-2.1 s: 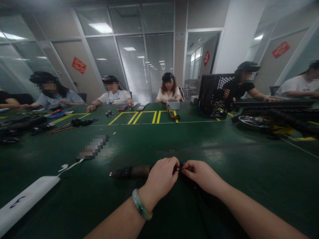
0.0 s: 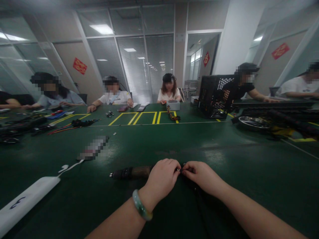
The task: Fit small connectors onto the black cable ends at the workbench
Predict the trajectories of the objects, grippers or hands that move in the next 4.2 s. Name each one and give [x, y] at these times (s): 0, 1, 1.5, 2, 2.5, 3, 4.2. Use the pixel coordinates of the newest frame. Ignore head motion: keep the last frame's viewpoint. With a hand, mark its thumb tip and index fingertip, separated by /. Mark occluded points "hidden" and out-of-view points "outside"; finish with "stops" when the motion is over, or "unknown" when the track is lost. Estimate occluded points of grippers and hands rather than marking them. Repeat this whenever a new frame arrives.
left hand: [179, 172]/[180, 171] [179, 173]/[179, 171] [180, 173]/[180, 170] [179, 172]/[180, 171] [175, 155]/[183, 159] [141, 142]/[171, 145] [172, 154]/[174, 150]
right hand: [184, 172]/[183, 174] [185, 173]/[184, 175] [203, 145]/[184, 158] [187, 162]/[187, 167] [185, 173]/[185, 175] stops

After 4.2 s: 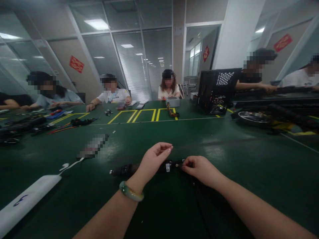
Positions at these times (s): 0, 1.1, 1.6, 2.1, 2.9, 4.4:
left hand: [170, 150]/[172, 146] [175, 167]/[177, 167] stops

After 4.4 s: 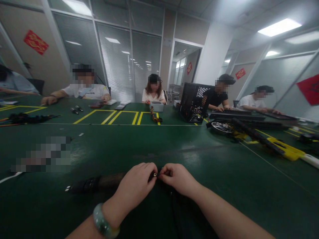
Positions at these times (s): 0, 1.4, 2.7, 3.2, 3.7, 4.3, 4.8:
black electric screwdriver with cable: [118, 181] [118, 183] hidden hidden [250, 189] [123, 195] [125, 185]
left hand: [153, 178]/[156, 175] [157, 183]/[163, 165] [168, 189]/[166, 168] [168, 189]/[165, 168] [166, 181]/[164, 163] [144, 165]/[148, 160] [158, 193]/[159, 176]

